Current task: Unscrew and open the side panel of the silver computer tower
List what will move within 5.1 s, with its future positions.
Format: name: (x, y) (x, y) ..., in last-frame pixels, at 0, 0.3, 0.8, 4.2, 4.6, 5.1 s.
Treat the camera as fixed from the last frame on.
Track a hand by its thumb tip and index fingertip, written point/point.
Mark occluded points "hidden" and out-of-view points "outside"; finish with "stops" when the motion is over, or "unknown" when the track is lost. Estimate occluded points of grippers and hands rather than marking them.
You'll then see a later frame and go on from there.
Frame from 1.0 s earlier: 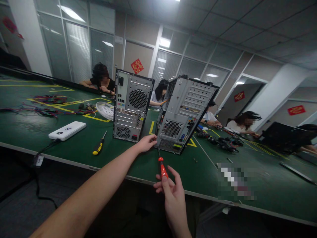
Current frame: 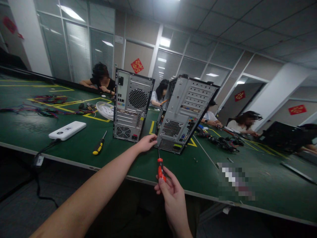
red-handled screwdriver: (160, 167) (160, 168) (179, 168) (199, 130) (206, 132) (211, 135)
large silver computer tower: (184, 115) (184, 115) (184, 115) (187, 116) (193, 119) (197, 121)
right hand: (160, 177)/(162, 167) (160, 177)/(162, 167) (185, 173)/(183, 166) (193, 130)/(195, 132) (199, 133)/(201, 135) (205, 134)/(206, 137)

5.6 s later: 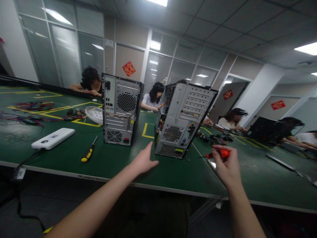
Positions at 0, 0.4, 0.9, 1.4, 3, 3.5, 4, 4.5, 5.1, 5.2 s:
red-handled screwdriver: (216, 155) (200, 167) stops
yellow and black screwdriver: (90, 151) (90, 151) (90, 151) (90, 151) (90, 151) (90, 143) (136, 175) (151, 169) (149, 169) (149, 169)
small silver computer tower: (122, 110) (122, 110) (122, 110) hidden (142, 118) stops
left hand: (156, 163)/(150, 142) (131, 155)/(129, 144) (101, 127)/(100, 126) unknown
right hand: (212, 150)/(217, 147) (199, 168)/(203, 167) (194, 165)/(200, 166) (150, 149)/(153, 148) (150, 142)/(151, 138) (129, 177)/(129, 180) (132, 185)/(137, 174) (147, 176)/(151, 167) (145, 175)/(148, 166) (145, 175)/(148, 165)

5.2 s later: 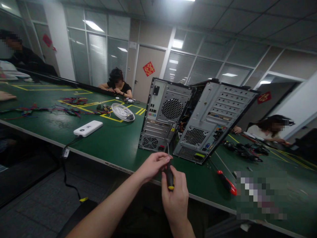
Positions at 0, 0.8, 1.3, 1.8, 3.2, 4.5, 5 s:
right hand: (164, 174)/(168, 166) (165, 175)/(169, 165) (165, 175)/(168, 165) (164, 176)/(170, 170) (166, 175)/(172, 173) (173, 178)/(167, 168) (165, 177)/(172, 172)

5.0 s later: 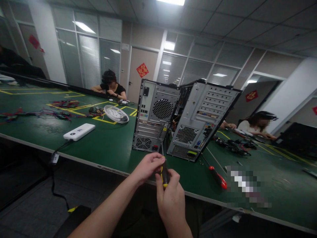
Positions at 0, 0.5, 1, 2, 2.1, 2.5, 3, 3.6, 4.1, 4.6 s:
left hand: (168, 158)/(165, 161) (166, 159)/(164, 161) (167, 160)/(166, 161) (167, 162)/(165, 160) (166, 162)/(166, 160) (166, 162)/(166, 161) (167, 164)/(166, 162) (166, 163)/(166, 162) (167, 163)/(161, 166) (167, 164)/(165, 166)
right hand: (158, 176)/(165, 171) (159, 177)/(158, 171) (157, 176)/(164, 170) (158, 178)/(165, 170) (160, 178)/(165, 175) (160, 180)/(161, 176) (161, 181)/(159, 170) (161, 182)/(160, 172) (164, 182)/(159, 171) (163, 181)/(164, 173)

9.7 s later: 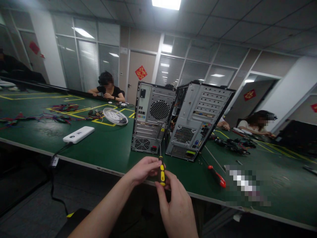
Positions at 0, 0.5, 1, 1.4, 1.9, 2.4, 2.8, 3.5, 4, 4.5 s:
left hand: (164, 162)/(164, 168) (164, 160)/(159, 168) (162, 157)/(157, 164) (137, 129)/(132, 123) (141, 136)/(138, 127) stops
right hand: (159, 183)/(161, 172) (159, 184)/(157, 174) (158, 181)/(159, 166) (158, 180)/(156, 166) (160, 175)/(162, 164) (167, 169)/(163, 166) (163, 169)/(158, 170) (166, 171)/(161, 169) stops

